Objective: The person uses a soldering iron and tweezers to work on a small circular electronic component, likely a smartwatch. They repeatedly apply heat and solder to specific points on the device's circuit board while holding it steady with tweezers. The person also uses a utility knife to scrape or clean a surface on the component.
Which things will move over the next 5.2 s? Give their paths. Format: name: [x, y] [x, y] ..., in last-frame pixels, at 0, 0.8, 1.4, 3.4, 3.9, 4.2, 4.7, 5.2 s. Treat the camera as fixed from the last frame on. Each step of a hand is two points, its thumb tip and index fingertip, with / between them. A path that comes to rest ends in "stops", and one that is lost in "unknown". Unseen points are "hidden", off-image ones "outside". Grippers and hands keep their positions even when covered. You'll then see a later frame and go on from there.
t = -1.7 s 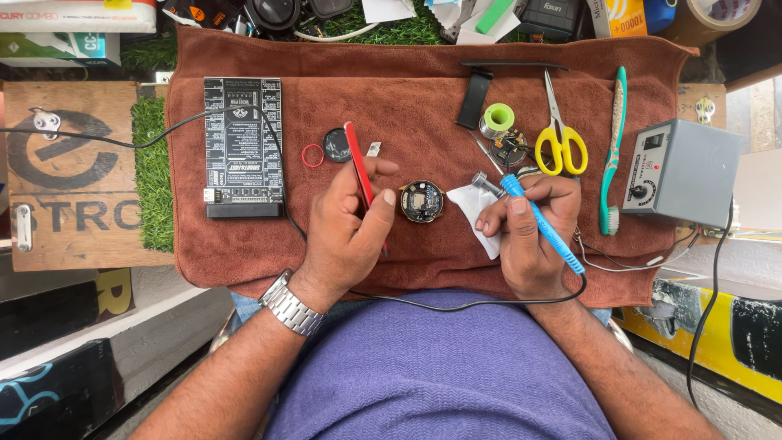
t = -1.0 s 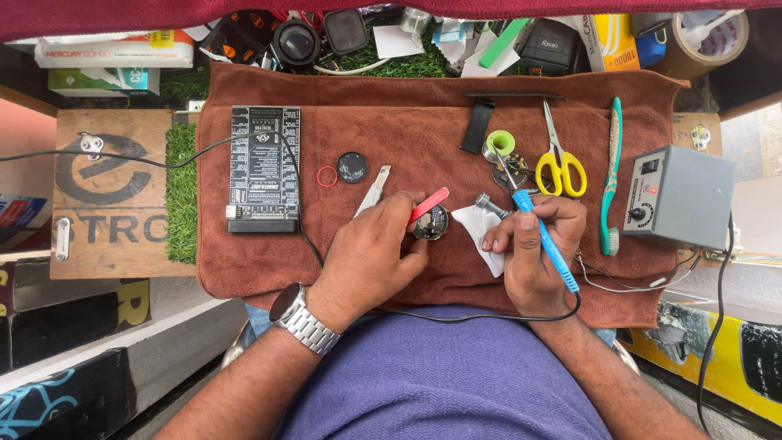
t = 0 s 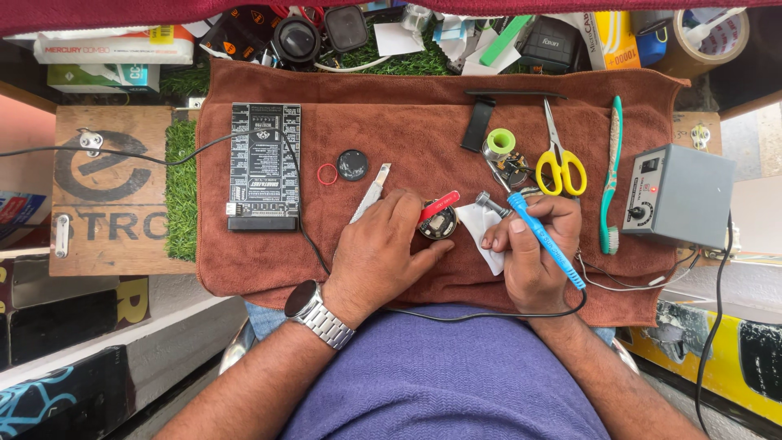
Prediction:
blue soldering iron: [530, 220] [523, 206] [465, 223] hidden hidden hidden hidden hidden
red tweezers: [426, 213] [470, 245] hidden [496, 170] [455, 163] stops
silver utility knife: [369, 198] [369, 198] [369, 198] [369, 198] [369, 198] [366, 234] [596, 260] [641, 233]
left hand: [448, 247]/[421, 205] [453, 264]/[443, 233] [454, 293]/[495, 283] unknown
right hand: [518, 223]/[531, 211] [465, 256]/[527, 200] [431, 280]/[478, 209] [525, 181]/[548, 184] [422, 220]/[418, 207] [376, 234]/[358, 223] [550, 257]/[575, 238] [628, 217]/[627, 192]

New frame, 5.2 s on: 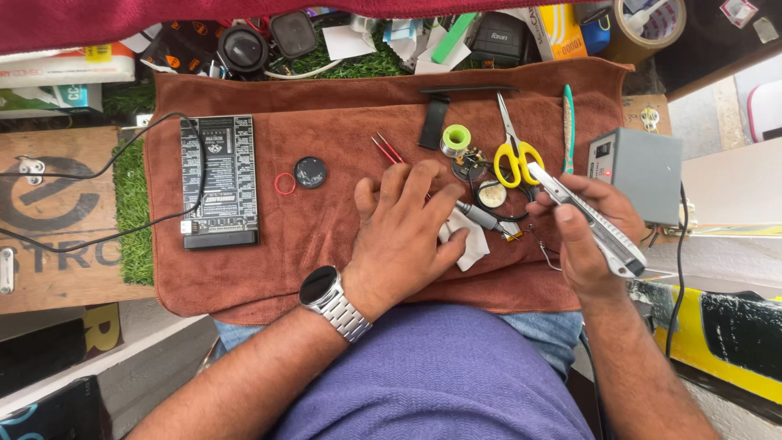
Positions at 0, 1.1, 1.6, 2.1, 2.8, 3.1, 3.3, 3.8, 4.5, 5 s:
silver utility knife: [588, 220] [551, 223] [549, 223] [553, 225] [597, 222] [533, 234] [509, 246] [424, 240] [418, 242] [395, 228]
left hand: [465, 235]/[457, 193] [487, 214]/[473, 173] [487, 215]/[472, 174] [487, 217]/[472, 173] [409, 251]/[425, 191] [390, 250]/[399, 202] [396, 243]/[382, 194] [386, 248]/[367, 214] [383, 248]/[380, 206] [379, 249]/[379, 204]
right hand: [566, 207]/[565, 184] [509, 214]/[517, 200] [506, 215]/[514, 202] [509, 215]/[516, 203] [560, 210]/[561, 198] [518, 228]/[514, 211] [477, 247]/[483, 216] [460, 274]/[447, 201] [441, 247]/[423, 227] [439, 235]/[410, 220]

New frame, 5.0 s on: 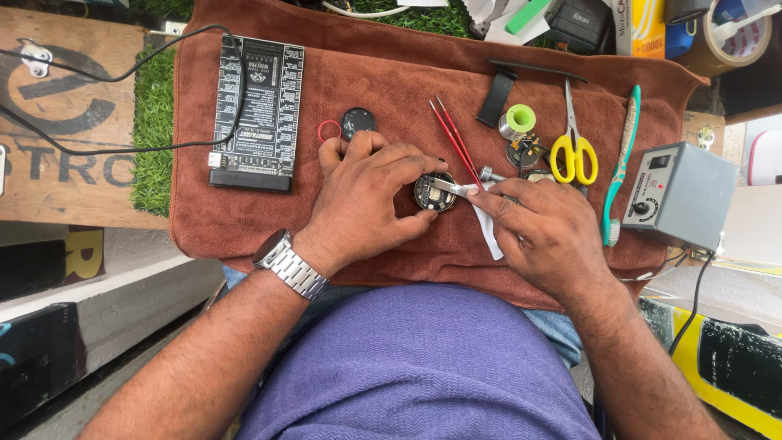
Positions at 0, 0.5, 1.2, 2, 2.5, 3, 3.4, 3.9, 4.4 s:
silver utility knife: [489, 202] [487, 200] [490, 212] [596, 130] [605, 138] stops
left hand: [429, 218]/[440, 170] [431, 217]/[440, 170] [431, 217]/[439, 171] [429, 223]/[442, 175] [430, 222]/[444, 174] [431, 222]/[444, 175] [432, 223]/[442, 176] [418, 167]/[408, 146] outside
right hand: [496, 216]/[471, 193] [492, 218]/[469, 195] [497, 219]/[471, 197] [597, 139]/[604, 113] [543, 176]/[543, 162] [546, 199]/[549, 185] [500, 194]/[505, 179] [514, 213]/[523, 184] [517, 200]/[533, 169]

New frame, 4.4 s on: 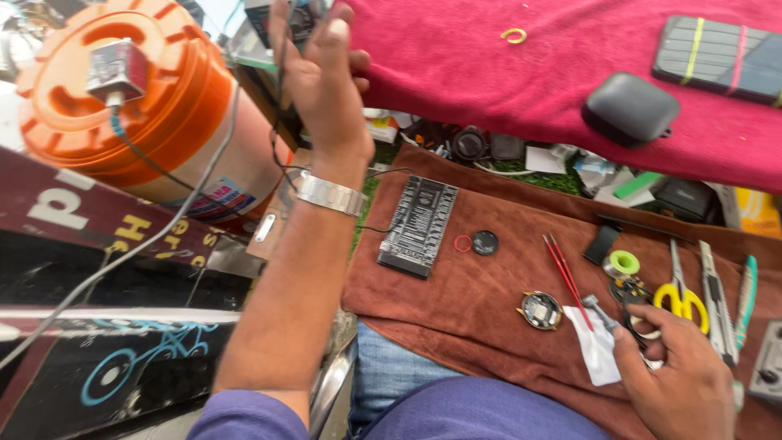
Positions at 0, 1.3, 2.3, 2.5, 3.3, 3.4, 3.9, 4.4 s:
blue soldering iron: hidden outside [662, 356] [637, 343] [621, 340] [620, 338] [615, 334] [614, 334]
green solder wire spool: [621, 265] [621, 265] [538, 263] stops
left hand: [334, 29]/[300, 4] outside [550, 276]/[546, 254] [546, 276]/[536, 265] [543, 274]/[530, 267] stops
right hand: [618, 333]/[635, 309] [781, 391]/outside [657, 351]/[657, 337] [624, 336]/[629, 325] [609, 332]/[615, 322] [603, 332]/[614, 323] [598, 330]/[607, 320] [595, 330]/[605, 320]

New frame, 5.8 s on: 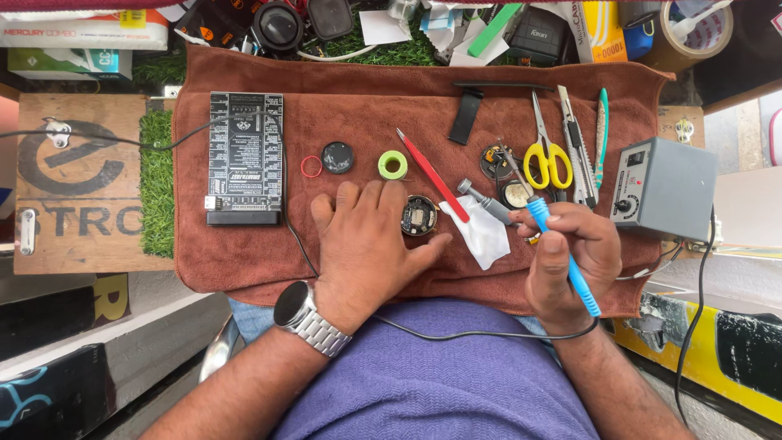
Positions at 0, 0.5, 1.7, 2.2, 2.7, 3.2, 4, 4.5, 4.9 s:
blue soldering iron: [550, 232] [558, 216] [557, 225] [588, 223] [573, 218] [534, 222] [528, 234] [520, 245] [549, 230]
red tweezers: [433, 176] [433, 176] [433, 176] [443, 184] [352, 168] [359, 214] [350, 206] [348, 207] [406, 207]
left hand: [441, 233]/[399, 202] [427, 237]/[409, 188] [439, 242]/[404, 204] [422, 167]/[437, 155] [384, 174]/[376, 153] [398, 223]/[380, 215] [391, 210]/[369, 206] [388, 213]/[372, 207] [423, 215]/[397, 226]
right hand: [548, 236]/[560, 216] [555, 215]/[559, 198] [559, 217]/[560, 209] [590, 221]/[594, 214] [599, 216]/[578, 206] [535, 220]/[530, 213] [525, 230]/[526, 225] [508, 246]/[517, 236] [542, 235]/[561, 219]

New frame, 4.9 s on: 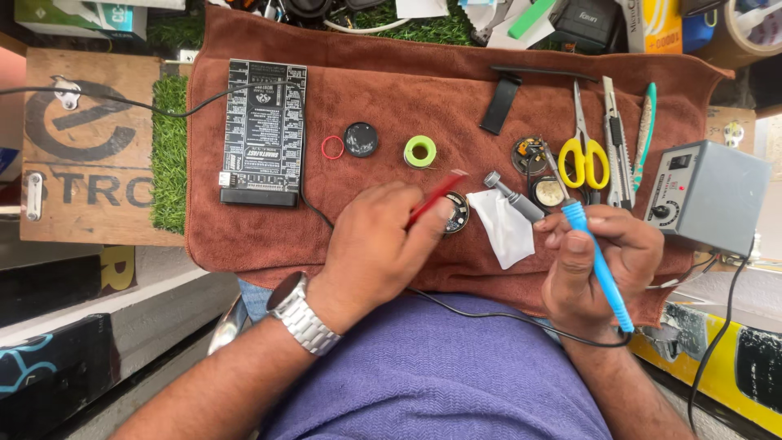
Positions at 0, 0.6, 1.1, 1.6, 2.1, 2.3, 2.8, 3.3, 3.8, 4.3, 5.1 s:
blue soldering iron: [585, 238] [599, 230] [576, 231] [562, 238] [570, 238] [565, 245] [540, 277] [533, 272] [527, 269] stops
red tweezers: [431, 200] [459, 201] [445, 204] [378, 155] [405, 160] [405, 163] [408, 162] [411, 167] stops
left hand: [449, 211]/[419, 219] [450, 242]/[440, 202] [451, 246]/[436, 212] [399, 184]/[401, 180] [421, 175]/[423, 153] [421, 178]/[423, 159] [425, 179]/[427, 162] [430, 181]/[431, 168] stops
right hand: [579, 243]/[599, 227] [602, 220]/[605, 212] [585, 225]/[572, 215] [561, 233]/[560, 223] [564, 236]/[567, 222] [567, 240]/[564, 231] [518, 264]/[532, 258] [508, 263]/[523, 257] [503, 260]/[518, 255] stops

